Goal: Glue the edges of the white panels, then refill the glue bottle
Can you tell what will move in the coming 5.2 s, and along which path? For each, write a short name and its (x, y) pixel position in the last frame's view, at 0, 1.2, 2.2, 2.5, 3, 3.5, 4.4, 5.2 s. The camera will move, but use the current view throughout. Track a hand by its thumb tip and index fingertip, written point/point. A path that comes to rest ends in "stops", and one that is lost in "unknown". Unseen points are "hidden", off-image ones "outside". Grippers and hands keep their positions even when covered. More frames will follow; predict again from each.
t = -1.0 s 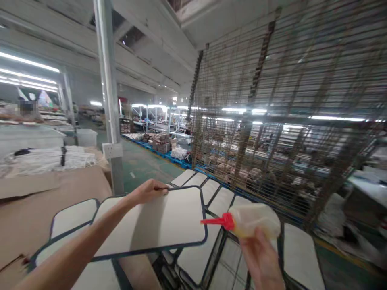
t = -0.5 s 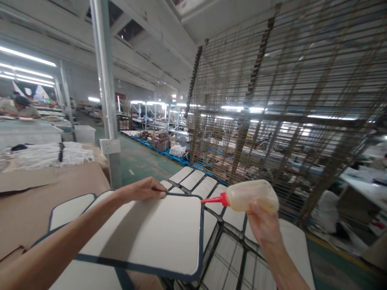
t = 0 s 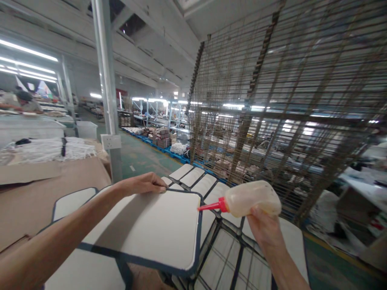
translucent glue bottle with red nozzle: (249, 199) (245, 219) (246, 221) (243, 219) (244, 209) (237, 210) (225, 217) (214, 233)
white panel with dark border: (145, 228) (131, 224) (133, 226) (141, 226) (155, 225) (155, 225) hidden (152, 225)
left hand: (169, 191)/(153, 196) (159, 191)/(156, 200) (156, 188)/(155, 195) (158, 191)/(155, 196) (163, 192)/(159, 196) (162, 192)/(159, 196) unknown
right hand: (252, 203)/(252, 185) (249, 226)/(244, 198) (245, 225)/(256, 208) (241, 223)/(252, 210) (242, 212)/(257, 201) (234, 213)/(246, 200) (224, 220)/(235, 204) (213, 238)/(224, 214)

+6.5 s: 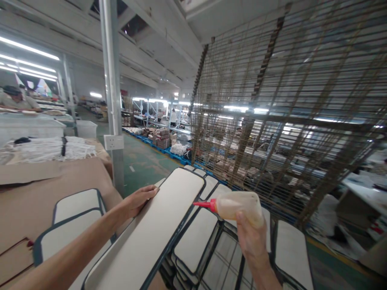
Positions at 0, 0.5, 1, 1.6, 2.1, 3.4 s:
translucent glue bottle with red nozzle: (237, 207) (235, 205) (221, 197) (225, 199) (225, 191) (233, 204)
white panel with dark border: (154, 228) (157, 225) (167, 228) (173, 225) (172, 225) (172, 221)
left hand: (163, 191)/(157, 194) (164, 189)/(158, 193) (171, 190)/(166, 194) (173, 202)/(178, 193) (177, 201)/(183, 190) (176, 197)/(182, 189)
right hand: (238, 210)/(245, 197) (234, 211)/(241, 198) (222, 199)/(232, 188) (224, 203)/(232, 193) (224, 195)/(233, 186) (229, 213)/(241, 203)

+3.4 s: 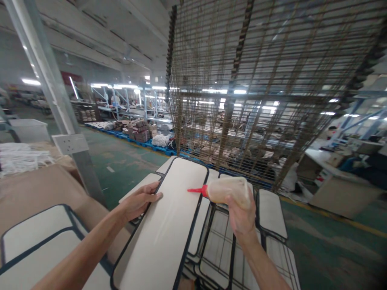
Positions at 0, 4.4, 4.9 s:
translucent glue bottle with red nozzle: (227, 191) (257, 216) (212, 198)
white panel with dark border: (166, 223) (192, 225) (192, 225)
right hand: (225, 202)/(234, 188) (258, 210)/(253, 208) (212, 196)/(206, 196)

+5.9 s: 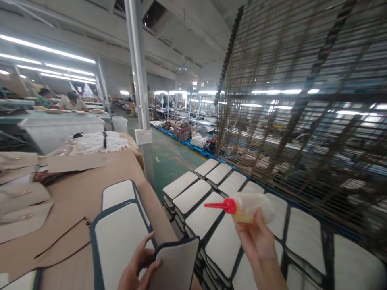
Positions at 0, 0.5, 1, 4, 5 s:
translucent glue bottle with red nozzle: (251, 209) (263, 208) (315, 208) outside outside
white panel with dark border: (174, 267) (172, 249) (168, 220) (224, 284) (199, 262)
right hand: (257, 205)/(252, 197) (274, 209)/(267, 199) (330, 210)/(315, 194) outside outside/(376, 220)

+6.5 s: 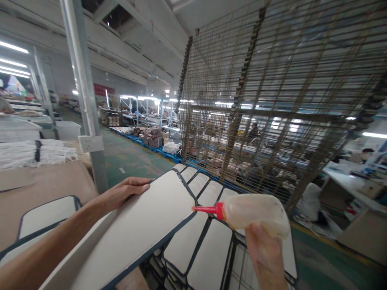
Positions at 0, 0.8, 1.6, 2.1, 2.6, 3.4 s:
translucent glue bottle with red nozzle: (253, 213) (274, 219) (277, 237) (245, 257) outside outside
white panel with dark border: (132, 232) (168, 231) (173, 264) (136, 270) (115, 274) (119, 279)
left hand: (153, 188)/(161, 186) (178, 194)/(179, 189) (181, 205)/(181, 199) (149, 197)/(157, 193) (133, 195)/(140, 192) (137, 200)/(140, 196)
right hand: (251, 217)/(256, 197) (272, 223)/(279, 208) (279, 243)/(276, 216) (248, 267)/(247, 228) outside/(219, 256) outside/(228, 283)

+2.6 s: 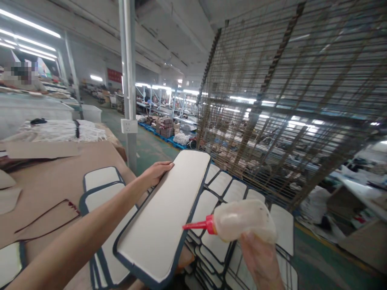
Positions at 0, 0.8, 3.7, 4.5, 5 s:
translucent glue bottle with red nozzle: (242, 221) (253, 244) (258, 201) (233, 206) (215, 209)
white panel with dark border: (168, 213) (172, 216) (170, 179) (201, 179) (181, 188)
left hand: (175, 166)/(180, 165) (181, 169)/(180, 168) (146, 159)/(148, 159) (181, 206)/(176, 194) (181, 182)/(183, 161)
right hand: (244, 228)/(246, 206) (259, 254)/(253, 219) (265, 206)/(258, 195) unknown

